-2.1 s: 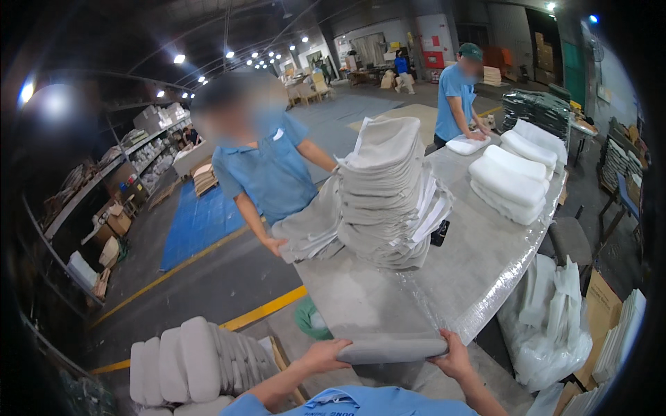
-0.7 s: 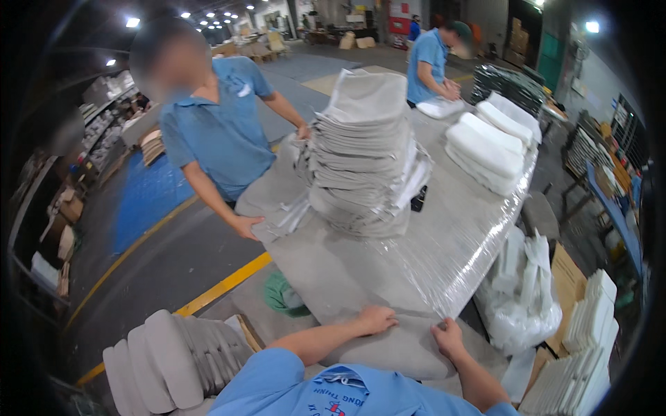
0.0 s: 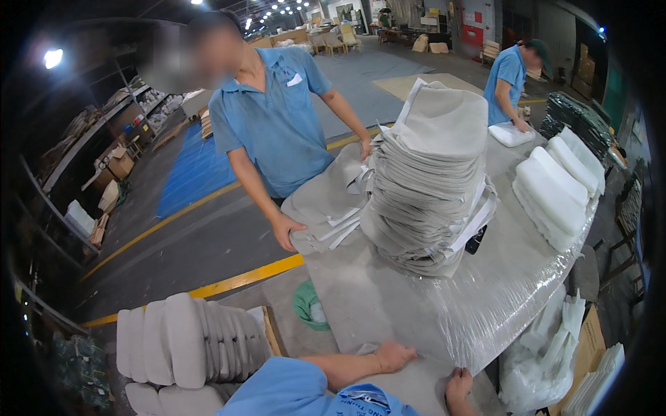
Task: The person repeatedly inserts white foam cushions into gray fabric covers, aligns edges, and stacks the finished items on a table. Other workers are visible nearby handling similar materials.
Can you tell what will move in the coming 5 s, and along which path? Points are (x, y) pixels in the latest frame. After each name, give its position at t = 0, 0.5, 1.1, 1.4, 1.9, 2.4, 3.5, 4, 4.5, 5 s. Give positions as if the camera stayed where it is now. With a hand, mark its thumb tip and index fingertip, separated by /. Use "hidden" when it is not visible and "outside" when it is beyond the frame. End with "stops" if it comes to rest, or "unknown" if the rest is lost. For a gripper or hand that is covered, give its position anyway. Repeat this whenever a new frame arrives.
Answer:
gray fabric-covered cushion: (411, 382) (406, 383) (398, 380) (401, 381) (391, 379) (388, 391) (432, 404) (427, 398) (428, 408) (402, 400)
left hand: (416, 358)/(409, 356) (402, 356)/(395, 353) (393, 350)/(384, 350) (381, 343)/(375, 333) (343, 360)/(337, 357) (348, 362)/(341, 358) (417, 407)/(445, 386) (406, 398)/(432, 376) (413, 415)/(439, 397) (447, 414)/(442, 405)
right hand: (457, 368)/(457, 373) (452, 371)/(453, 373) (447, 376)/(453, 372) (451, 380)/(455, 379) (448, 401)/(448, 404) (443, 400)/(443, 404) outside/(438, 411) (454, 412)/(447, 402) (451, 414)/(445, 410) (436, 404)/(435, 395)

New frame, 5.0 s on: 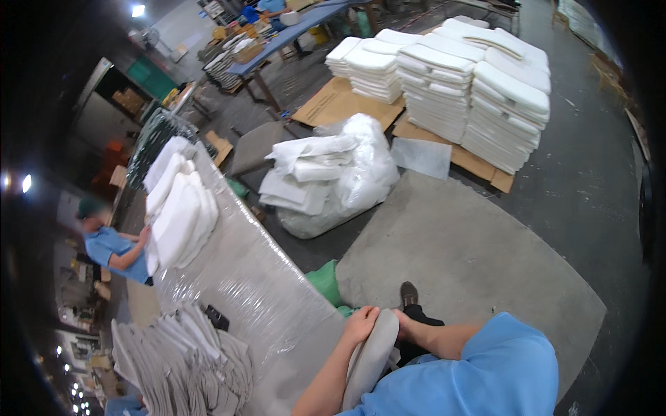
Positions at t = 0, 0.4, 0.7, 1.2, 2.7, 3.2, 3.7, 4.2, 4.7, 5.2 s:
gray fabric-covered cushion: (373, 356) (379, 351) (388, 352) (406, 344) (403, 334) (388, 332) (352, 364) (234, 380) (271, 393) (331, 363)
left hand: (376, 307)/(374, 308) (387, 304)/(376, 312) (394, 306)/(395, 315) (394, 312)/(392, 317) (362, 281)/(371, 276) (354, 318)/(358, 312) (287, 395)/(292, 379) (293, 388)/(302, 375) (309, 385)/(322, 380) (317, 354)/(325, 357)
right hand: (376, 312)/(366, 318) (380, 316)/(370, 321) (382, 315)/(374, 321) (394, 309)/(388, 314) (389, 320)/(396, 329) (373, 314)/(390, 320) (353, 320)/(368, 330) (319, 368)/(310, 362) (281, 362)/(266, 341) (337, 330)/(331, 330)

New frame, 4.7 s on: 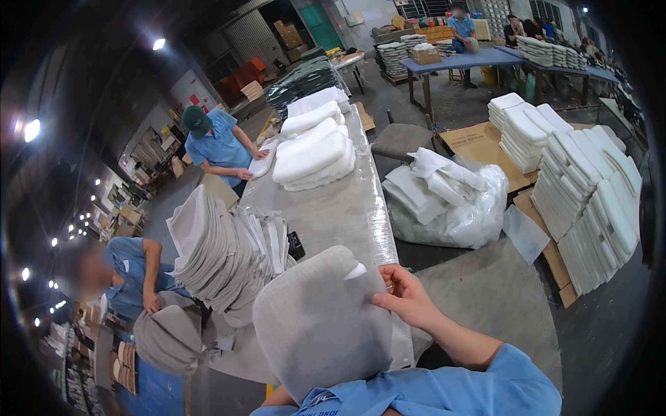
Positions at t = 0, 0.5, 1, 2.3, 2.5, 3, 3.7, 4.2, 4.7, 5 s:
gray fabric-covered cushion: (323, 324) (371, 337) (398, 351) (382, 357) (385, 358) (384, 356) (354, 312) (353, 308) (348, 308) (355, 315)
left hand: (350, 340)/(357, 344) (365, 324)/(364, 331) (383, 326)/(371, 334) (331, 366)/(312, 360) (335, 364)/(316, 368) (329, 362)/(331, 375) (284, 310)/(290, 312) (273, 285)/(293, 287) (296, 254)/(314, 255) (301, 267)/(316, 260)
right hand: (375, 297)/(371, 275) (402, 312)/(396, 310) (440, 322)/(432, 326) (418, 311)/(440, 314) (418, 311)/(440, 315) (421, 313)/(438, 317) (412, 270)/(422, 276) (439, 322)/(431, 319) (394, 343)/(384, 346) (342, 276)/(338, 266)

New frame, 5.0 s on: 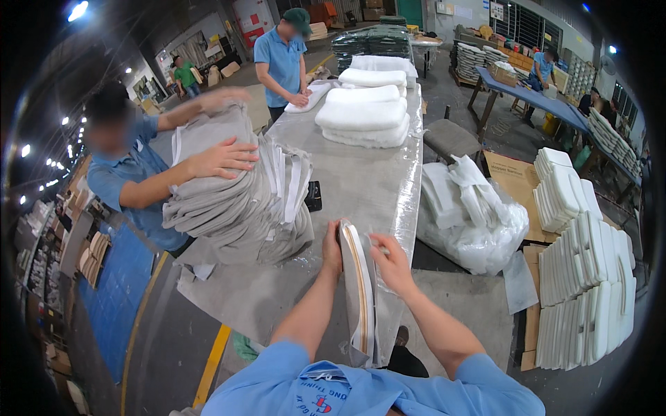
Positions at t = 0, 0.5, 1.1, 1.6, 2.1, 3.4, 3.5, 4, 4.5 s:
gray fabric-covered cushion: (361, 291) (369, 293) (371, 295) (369, 288) (371, 278) (391, 289) (380, 299) (387, 301) (391, 296)
left hand: (329, 220)/(347, 218) (353, 235)/(349, 225) (352, 230)/(353, 230) (352, 209)/(362, 213) (288, 250)/(298, 251) (377, 335)/(369, 308) (372, 314)/(367, 298) (414, 233)/(417, 227) (416, 236)/(421, 232)
right hand: (372, 250)/(371, 237) (353, 218)/(352, 218) (361, 227)/(356, 228) (367, 219)/(362, 219) (461, 311)/(440, 302) (420, 220)/(415, 225) (422, 219)/(419, 216) (423, 247)/(427, 243) (430, 236)/(423, 243)

